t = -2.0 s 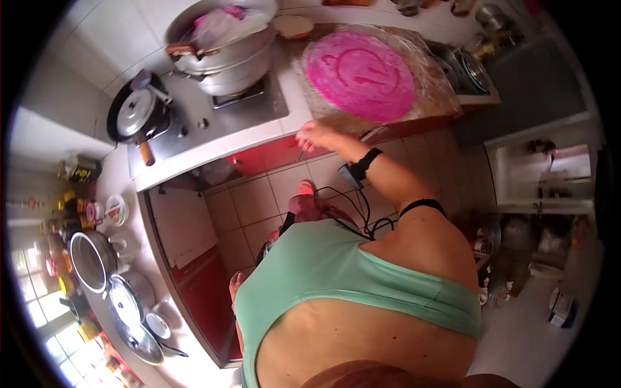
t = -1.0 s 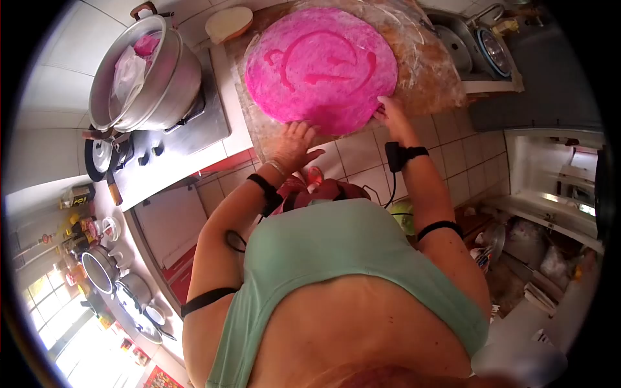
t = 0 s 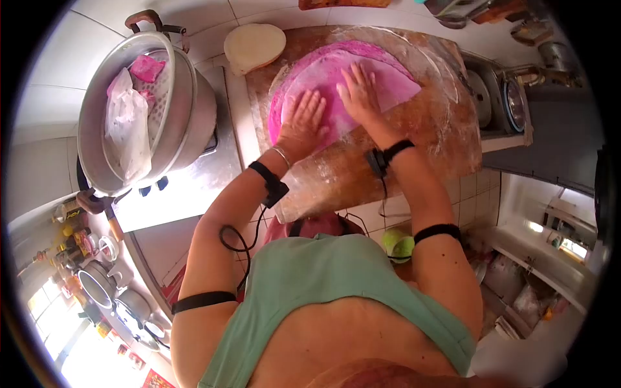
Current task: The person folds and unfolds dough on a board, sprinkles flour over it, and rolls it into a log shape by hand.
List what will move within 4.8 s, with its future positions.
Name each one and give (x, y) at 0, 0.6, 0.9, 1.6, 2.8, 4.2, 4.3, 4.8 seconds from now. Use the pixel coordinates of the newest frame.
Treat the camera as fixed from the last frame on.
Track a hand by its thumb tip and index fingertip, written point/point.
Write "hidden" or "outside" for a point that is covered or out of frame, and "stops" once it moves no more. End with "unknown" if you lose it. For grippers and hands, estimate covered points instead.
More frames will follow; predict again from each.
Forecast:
pink dough sheet: (338, 92) (336, 88) (338, 95) (361, 99) (387, 138) (384, 132) (383, 131) (393, 134)
left hand: (324, 123)/(322, 97) (336, 131)/(336, 102) (304, 100)/(300, 87) (339, 149)/(339, 141) (356, 124)/(345, 118) (387, 106)/(397, 101) (385, 106)/(394, 101) (368, 105)/(377, 97)
right hand: (337, 84)/(345, 65) (343, 101)/(347, 77) (344, 74)/(340, 62) (390, 112)/(385, 109) (424, 195)/(425, 187) (399, 141)/(407, 139) (399, 140)/(405, 140) (365, 152)/(368, 149)

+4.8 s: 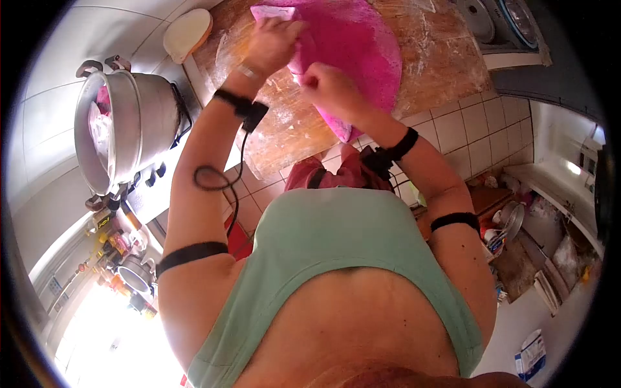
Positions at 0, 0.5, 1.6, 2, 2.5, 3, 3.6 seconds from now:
pink dough sheet: (340, 58) (300, 72) (295, 89) (298, 87) (301, 84) (314, 68) (310, 68)
left hand: (298, 39)/(303, 27) (212, 115)/(215, 97) (276, 63)/(271, 35) (302, 58)/(306, 34) (271, 67)/(277, 60) outside (247, 23)/(239, 16)
right hand: (302, 87)/(309, 83) (259, 111)/(256, 107) (323, 106)/(316, 90) (312, 79)/(310, 53) (331, 91)/(329, 87) (393, 18)/(388, 18) (429, 76)/(423, 78)

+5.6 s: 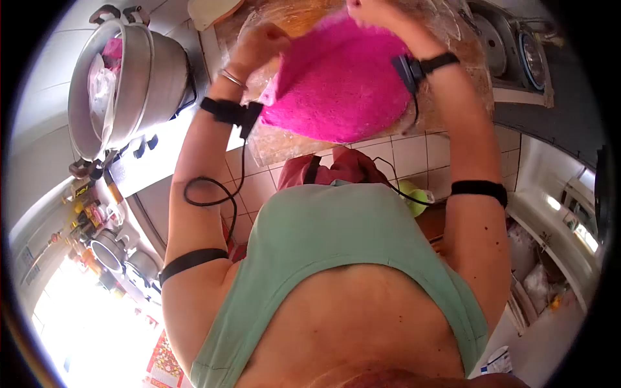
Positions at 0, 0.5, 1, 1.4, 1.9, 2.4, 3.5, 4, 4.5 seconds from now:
pink dough sheet: (338, 80) (328, 65) (331, 67) (330, 58) (304, 45) (305, 47) (334, 67) (333, 61) (330, 61)
left hand: (287, 41)/(286, 40) (249, 86)/(242, 83) (310, 143)/(314, 132) (308, 138)/(311, 130) (281, 112)/(273, 93) (297, 90)/(289, 78) (321, 138)/(325, 129) (243, 86)/(233, 79) (210, 14)/(217, 18)
right hand: (351, 11)/(356, 12) (395, 40)/(396, 45) (394, 106)/(397, 109) (397, 87)/(395, 83) (319, 47)/(324, 27) (315, 25)/(302, 14) (436, 83)/(432, 77) (396, 34)/(401, 33) (352, 47)/(357, 43)

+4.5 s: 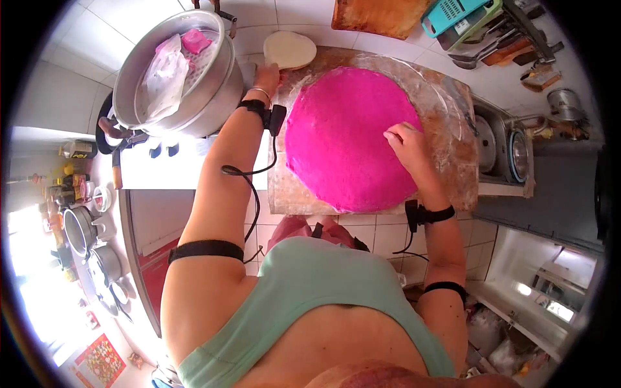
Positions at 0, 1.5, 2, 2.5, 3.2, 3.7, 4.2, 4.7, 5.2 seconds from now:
left hand: (278, 60)/(281, 67) (270, 76)/(275, 81) (280, 72)/(284, 77) (260, 143)/(259, 136) (230, 191)/(232, 184) (245, 210)/(247, 207) (251, 231)/(253, 231) (241, 249)/(243, 249) (247, 255)/(247, 254)
right hand: (387, 134)/(391, 132) (456, 110)/(455, 105) (396, 174)/(393, 167) (377, 81)/(372, 79) (422, 108)/(421, 104) (462, 128)/(465, 125) (435, 160)/(433, 159) (331, 130)/(325, 127) (314, 86)/(311, 86)

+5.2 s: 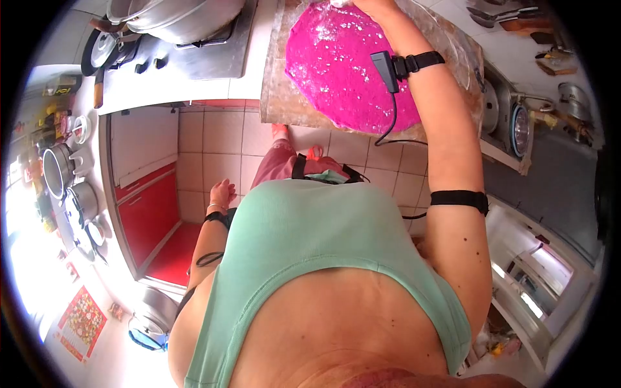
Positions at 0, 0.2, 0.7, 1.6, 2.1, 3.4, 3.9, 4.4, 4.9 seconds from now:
left hand: (230, 179)/(230, 178) (223, 173)/(226, 174) (227, 157)/(229, 158) (228, 153)/(231, 155) (225, 172)/(228, 173) (209, 168)/(212, 170) (225, 142)/(227, 144) (241, 152)/(242, 153) (239, 178)/(242, 177)
right hand: outside (318, 3)/(313, 5) outside (402, 59)/(403, 55) (396, 45)/(395, 33) outside (443, 75)/(443, 79) (397, 99)/(394, 102) (420, 59)/(424, 65)

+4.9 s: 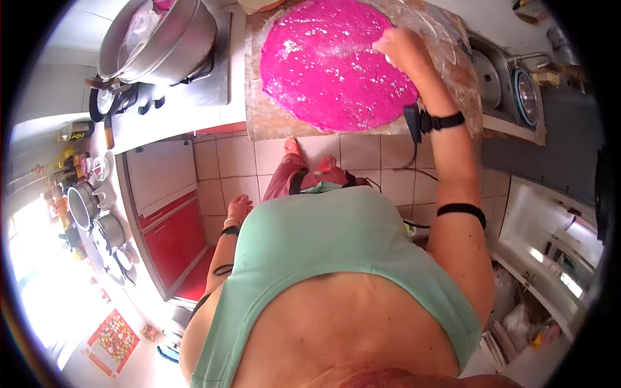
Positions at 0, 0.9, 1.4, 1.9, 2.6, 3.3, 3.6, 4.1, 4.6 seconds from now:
left hand: (246, 196)/(250, 195) (222, 133)/(224, 132) (249, 109)/(248, 100) (269, 100)/(272, 92) (270, 99)/(280, 91) (272, 88)/(278, 83) (270, 90)/(278, 86) (269, 84)/(276, 79) (269, 65)/(271, 60)
right hand: (377, 43)/(385, 47) (310, 3)/(310, 2) (404, 44)/(409, 35) (334, 130)/(338, 125) (329, 128)/(331, 128) (337, 121)/(340, 120) (333, 124)/(339, 122) (341, 120)/(346, 116) (356, 113)/(361, 111)

